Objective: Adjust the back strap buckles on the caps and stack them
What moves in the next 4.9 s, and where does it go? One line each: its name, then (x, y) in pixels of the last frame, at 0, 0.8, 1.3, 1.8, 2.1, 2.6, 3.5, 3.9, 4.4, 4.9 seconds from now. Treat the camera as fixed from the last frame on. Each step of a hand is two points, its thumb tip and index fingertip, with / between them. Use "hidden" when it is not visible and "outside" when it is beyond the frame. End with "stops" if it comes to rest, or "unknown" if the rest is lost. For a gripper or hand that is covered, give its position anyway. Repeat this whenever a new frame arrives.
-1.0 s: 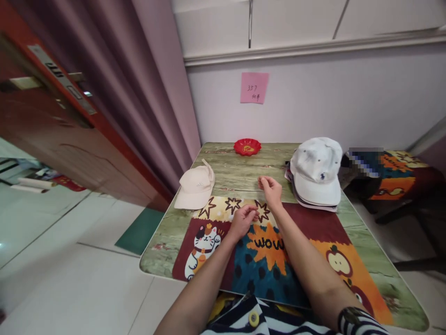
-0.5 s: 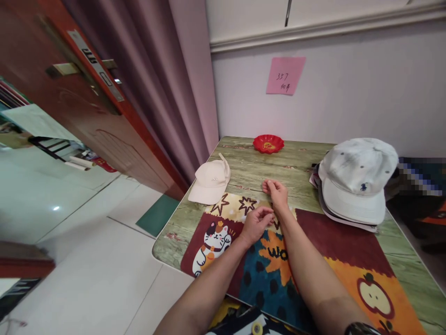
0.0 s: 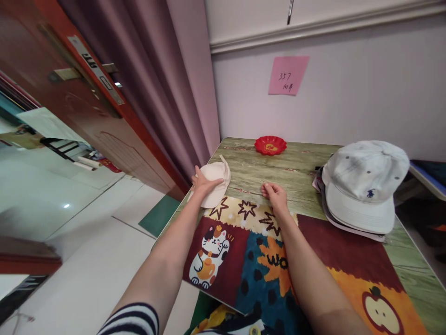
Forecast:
beige baseball cap: (215, 182) (265, 168) (260, 200) (264, 208) (269, 211) (263, 206) (261, 202) (262, 202) (265, 204) (263, 208)
left hand: (222, 179)/(196, 166) (263, 193)/(235, 161) (237, 206)/(241, 190) (265, 204)/(261, 199) (260, 199)/(255, 194) (261, 195)/(254, 186) (259, 198)/(255, 196) (259, 199)/(259, 195) (257, 193)/(258, 194) (255, 193)/(249, 192)
right hand: (264, 183)/(263, 186) (286, 171)/(284, 165) (279, 197)/(276, 191) (282, 205)/(279, 202) (282, 194)/(277, 193) (262, 195)/(263, 198) (265, 190)/(266, 188) (266, 189)/(267, 187) (274, 181)/(273, 186) (259, 193)/(258, 194)

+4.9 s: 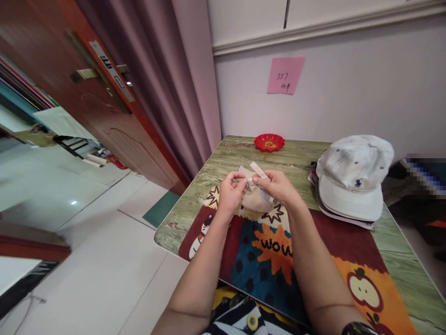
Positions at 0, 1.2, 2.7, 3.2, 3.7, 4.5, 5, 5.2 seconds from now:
right hand: (252, 179)/(252, 182) (259, 168)/(254, 169) (258, 180)/(261, 187) (258, 181)/(262, 189) (260, 182)/(259, 188) (259, 183)/(256, 186) (261, 183)/(258, 184) (261, 182)/(259, 182)

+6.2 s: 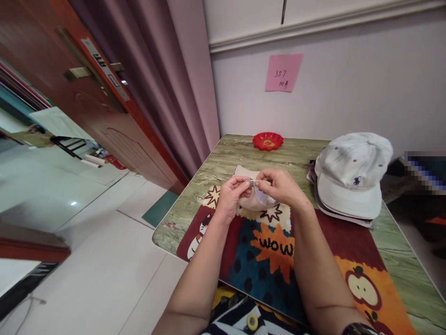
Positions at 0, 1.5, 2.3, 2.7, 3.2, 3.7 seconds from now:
left hand: (252, 183)/(249, 181) (252, 183)/(249, 182) (252, 186)/(251, 182) (245, 185)/(244, 187) stops
right hand: (257, 184)/(258, 186) (254, 184)/(256, 188) (255, 188)/(251, 187) (260, 188)/(260, 191) (259, 187)/(261, 190) (264, 203)/(263, 197)

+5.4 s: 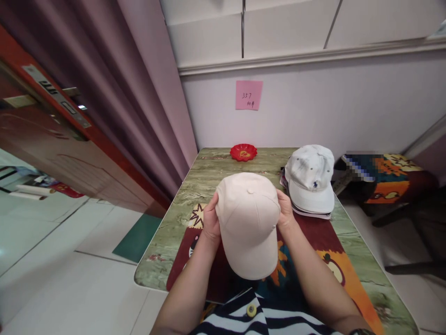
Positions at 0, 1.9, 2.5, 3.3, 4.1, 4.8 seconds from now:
beige baseball cap: (248, 220) (311, 176) (309, 173) (315, 178) stops
left hand: (219, 193)/(233, 188) (243, 222)/(244, 221) (244, 222)/(244, 222) (252, 209)/(251, 194) (239, 187)/(234, 160) (237, 189)/(233, 161)

